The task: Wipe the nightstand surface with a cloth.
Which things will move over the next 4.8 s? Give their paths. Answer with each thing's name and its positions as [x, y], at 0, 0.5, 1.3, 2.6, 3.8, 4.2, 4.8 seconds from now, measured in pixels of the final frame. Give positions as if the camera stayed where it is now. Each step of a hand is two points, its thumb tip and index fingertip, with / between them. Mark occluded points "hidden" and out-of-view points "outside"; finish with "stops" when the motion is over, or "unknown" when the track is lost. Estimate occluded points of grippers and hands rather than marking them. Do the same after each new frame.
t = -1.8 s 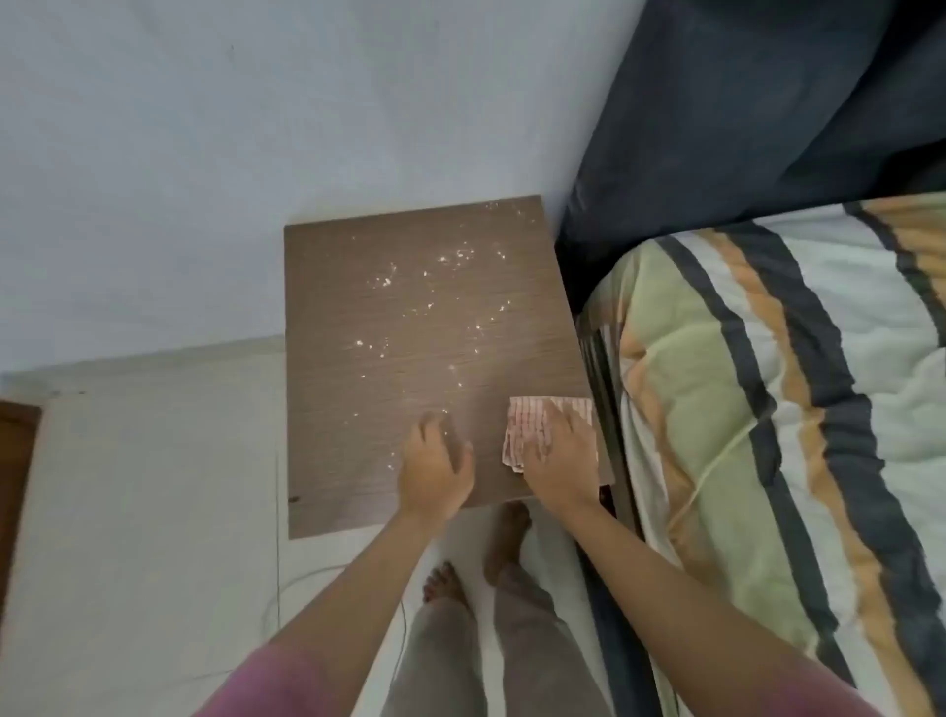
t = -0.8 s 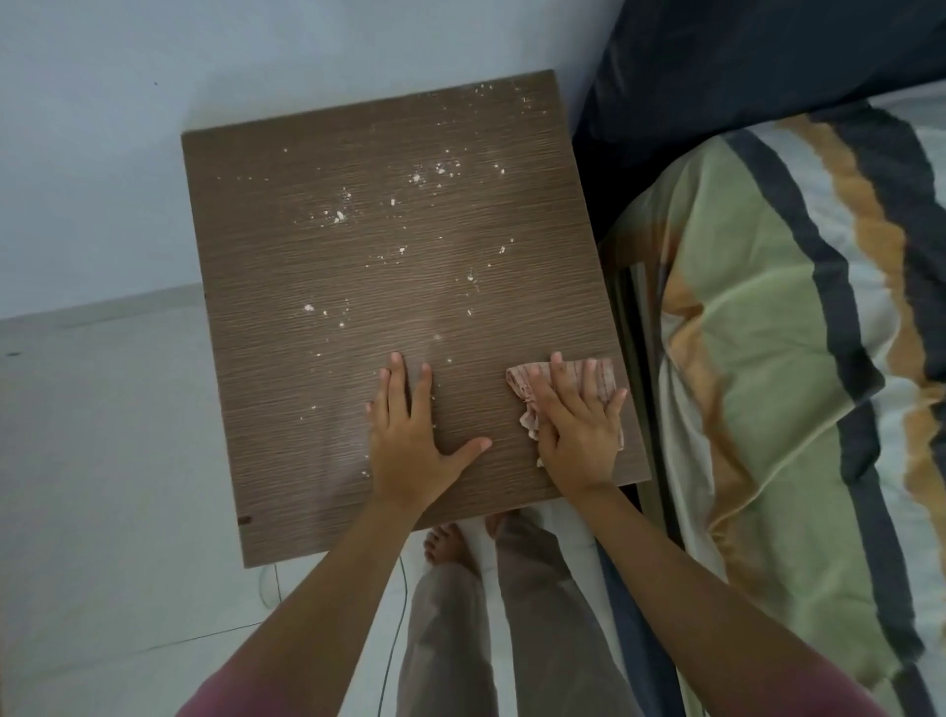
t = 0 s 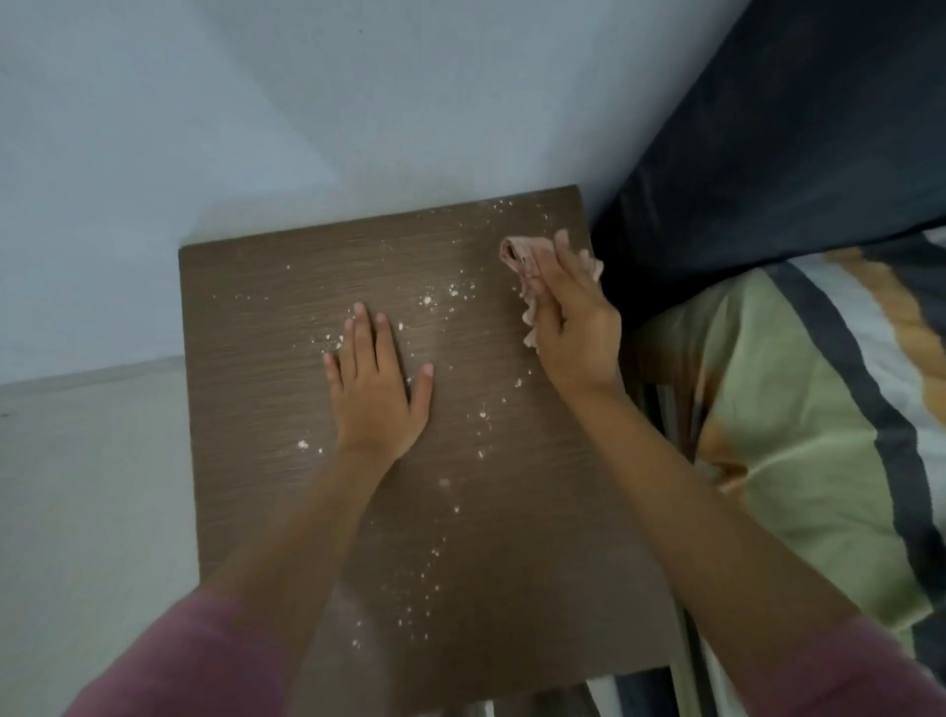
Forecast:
pink checked cloth: [548, 281] [540, 231] [540, 237] [595, 489] outside [558, 501] [479, 221]
left hand: [427, 363]/[379, 317] [426, 364]/[380, 318] [427, 359]/[380, 316] [526, 603]/[488, 535] [511, 715]/[466, 628] [451, 577]/[401, 488] [439, 413]/[402, 350]
right hand: [541, 285]/[542, 244] [515, 221]/[516, 205] [528, 249]/[508, 213] [571, 512]/[555, 457] outside/[610, 702] [582, 512]/[562, 480] [478, 235]/[458, 206]

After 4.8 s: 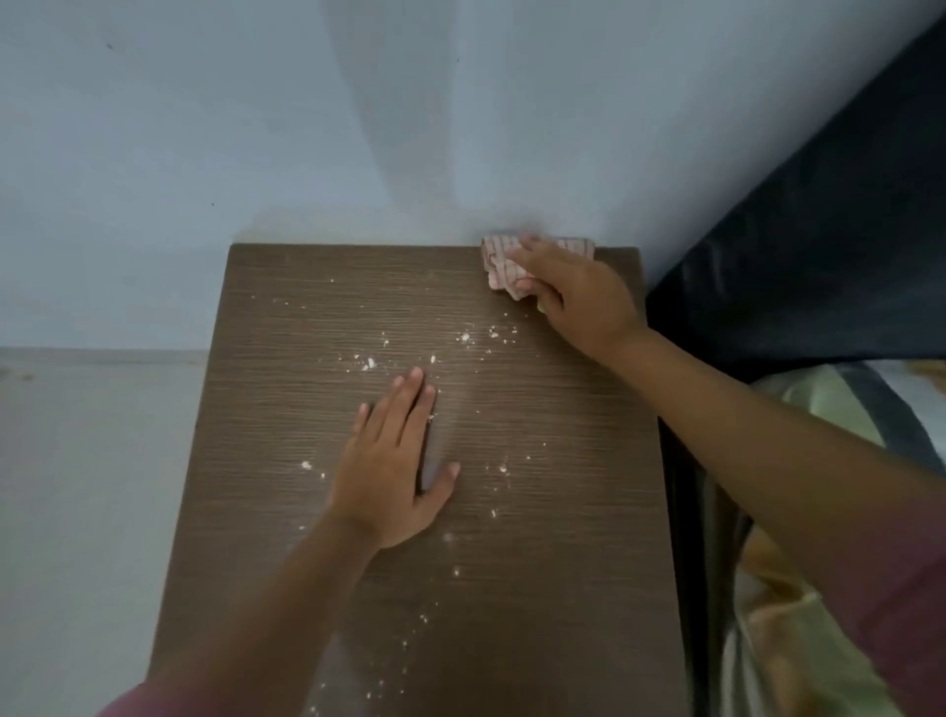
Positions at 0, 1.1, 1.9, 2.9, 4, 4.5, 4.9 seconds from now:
pink checked cloth: [532, 268] [527, 292] [525, 408] [531, 642] outside outside outside
left hand: [454, 460]/[428, 385] [452, 457]/[423, 384] [456, 455]/[428, 381] outside/[361, 642] outside/[360, 647] stops
right hand: [528, 281]/[513, 249] [513, 306]/[487, 269] [510, 428]/[480, 377] [508, 668]/[483, 593] outside/[460, 713] outside outside

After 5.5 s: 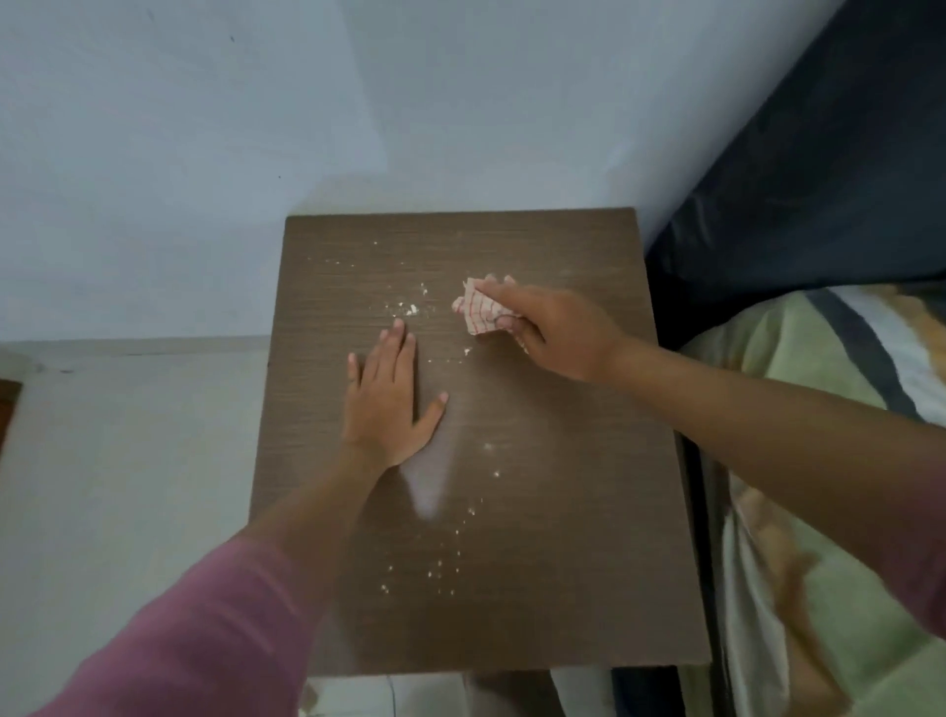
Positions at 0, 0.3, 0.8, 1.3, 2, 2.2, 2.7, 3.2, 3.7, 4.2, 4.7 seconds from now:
pink checked cloth: [492, 309] [470, 234] [472, 232] [478, 253] [473, 264] [474, 267] [481, 311] [490, 373] [491, 466] [488, 507] [489, 563]
left hand: [447, 392]/[408, 336] [444, 387]/[409, 333] [442, 387]/[406, 332] [443, 385]/[407, 332] [443, 386]/[407, 334] [443, 385]/[406, 331] [439, 381]/[408, 329] [436, 421]/[414, 369] [365, 578]/[338, 516] stops
right hand: [510, 316]/[481, 273] [481, 243]/[455, 214] [470, 249]/[447, 231] [464, 272]/[445, 244] [453, 269]/[427, 243] [455, 272]/[430, 246] [461, 322]/[435, 290] [467, 384]/[445, 342] [461, 480]/[447, 425] [455, 524]/[444, 462] [455, 583]/[442, 514]

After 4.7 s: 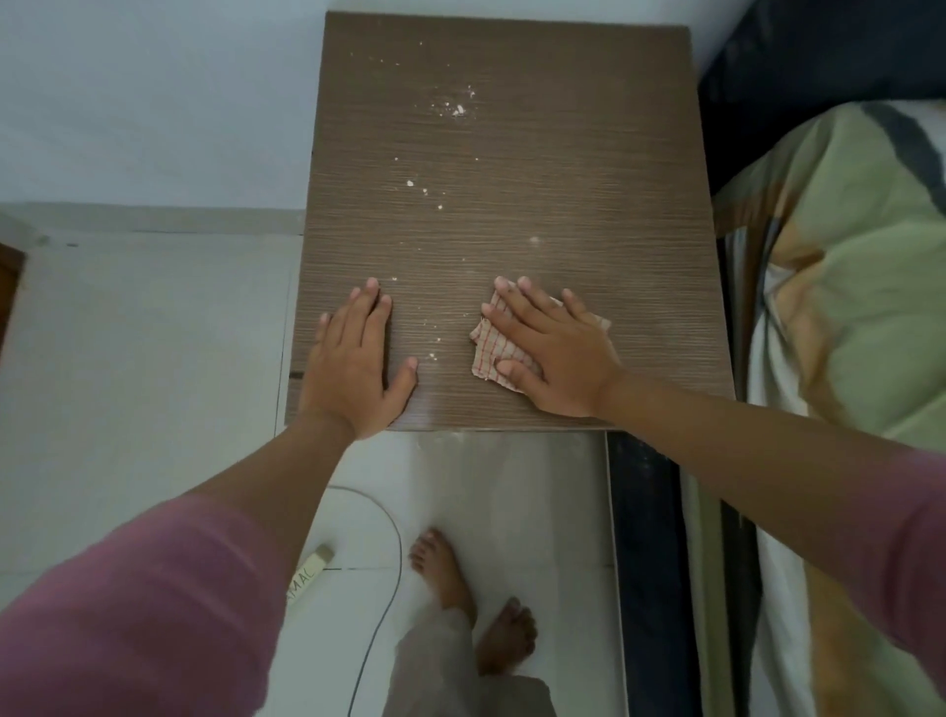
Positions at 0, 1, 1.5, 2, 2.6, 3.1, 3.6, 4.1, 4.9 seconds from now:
pink checked cloth: [535, 344] [504, 466] [494, 291] [501, 74] [479, 32] [476, 44] [473, 92] [477, 145] [474, 263]
left hand: [414, 358]/[383, 300] [416, 354]/[384, 294] [402, 282]/[362, 212] [413, 148]/[381, 96] [413, 152]/[381, 106] [413, 151]/[381, 102] [413, 155]/[381, 103] [401, 144]/[381, 97] [385, 343]/[372, 290]
right hand: [503, 359]/[489, 302] [511, 460]/[493, 414] [499, 277]/[491, 226] [504, 66]/[496, 14] [462, 46]/[445, 18] [457, 55]/[438, 38] [451, 102]/[432, 84] [453, 154]/[435, 137] [448, 274]/[433, 253]

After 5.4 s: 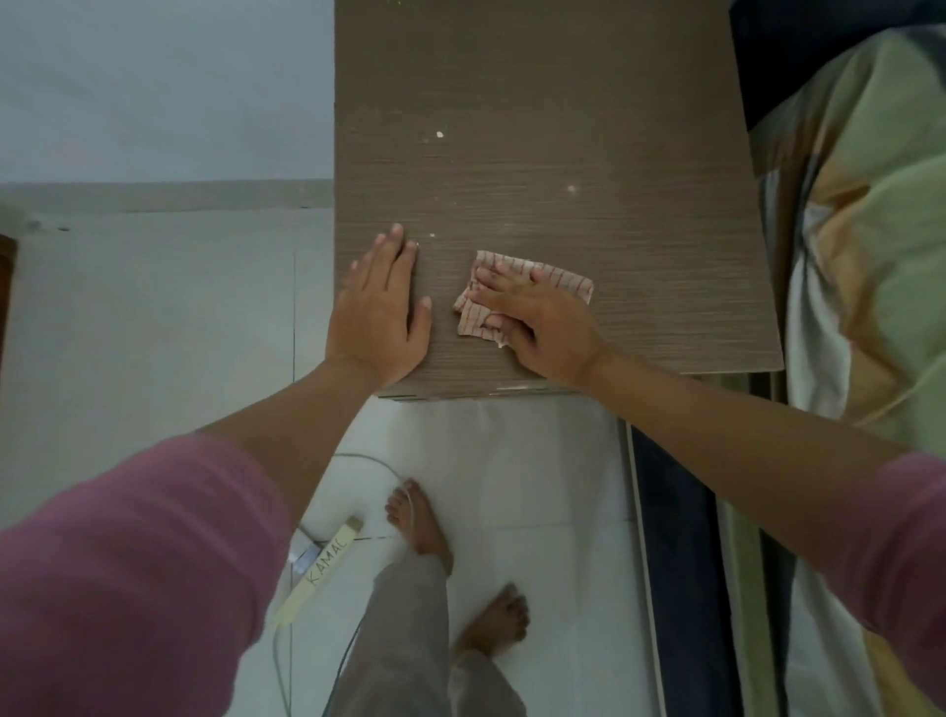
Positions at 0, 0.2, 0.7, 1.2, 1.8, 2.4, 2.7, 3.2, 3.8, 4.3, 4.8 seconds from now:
pink checked cloth: [522, 300] [525, 324] [526, 365] [501, 418] [497, 145] outside outside outside [460, 92] [479, 178] [474, 279]
left hand: [425, 298]/[408, 246] [426, 299]/[409, 246] [427, 299]/[410, 247] [426, 303]/[410, 250] [409, 156]/[379, 105] [414, 157]/[386, 113] [413, 156]/[385, 114] [412, 156]/[384, 110] [406, 144]/[384, 102] [388, 170]/[380, 133] [382, 320]/[375, 269]
right hand: [494, 312]/[473, 289] [495, 339]/[476, 314] [499, 375]/[476, 349] [497, 397]/[477, 372] [495, 127]/[474, 98] outside outside [422, 3]/outside [436, 104]/[412, 92] [451, 193]/[429, 174] [447, 294]/[424, 268]

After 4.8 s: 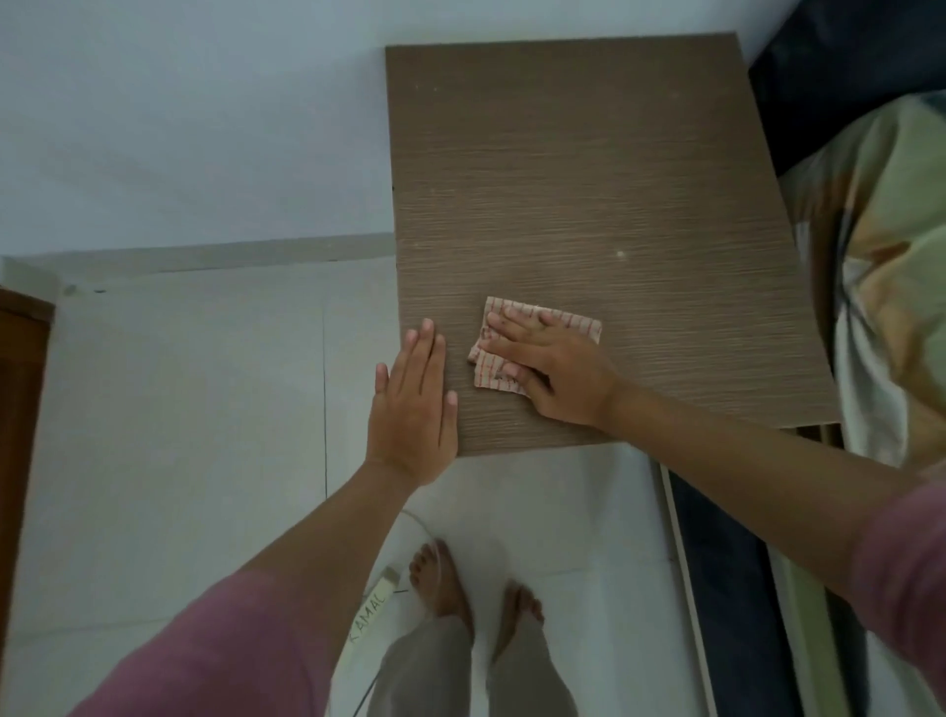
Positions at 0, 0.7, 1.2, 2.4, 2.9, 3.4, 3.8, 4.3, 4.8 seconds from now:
pink checked cloth: [535, 347] [550, 434] [547, 493] [422, 57] [427, 70] [432, 127] [445, 191] [458, 300] [478, 381]
left hand: [449, 392]/[438, 341] [446, 391]/[437, 339] [448, 398]/[438, 349] [452, 269]/[417, 228] [449, 264]/[414, 226] [451, 264]/[416, 217] [445, 306]/[414, 267] [407, 432]/[396, 380] [409, 449]/[400, 384]
right hand: [510, 363]/[485, 338] [527, 452]/[499, 433] [554, 488]/[521, 467] [412, 65]/[381, 60] [410, 81]/[383, 61] [411, 136]/[386, 121] [421, 207]/[395, 190] [431, 314]/[413, 293] [452, 396]/[429, 375]

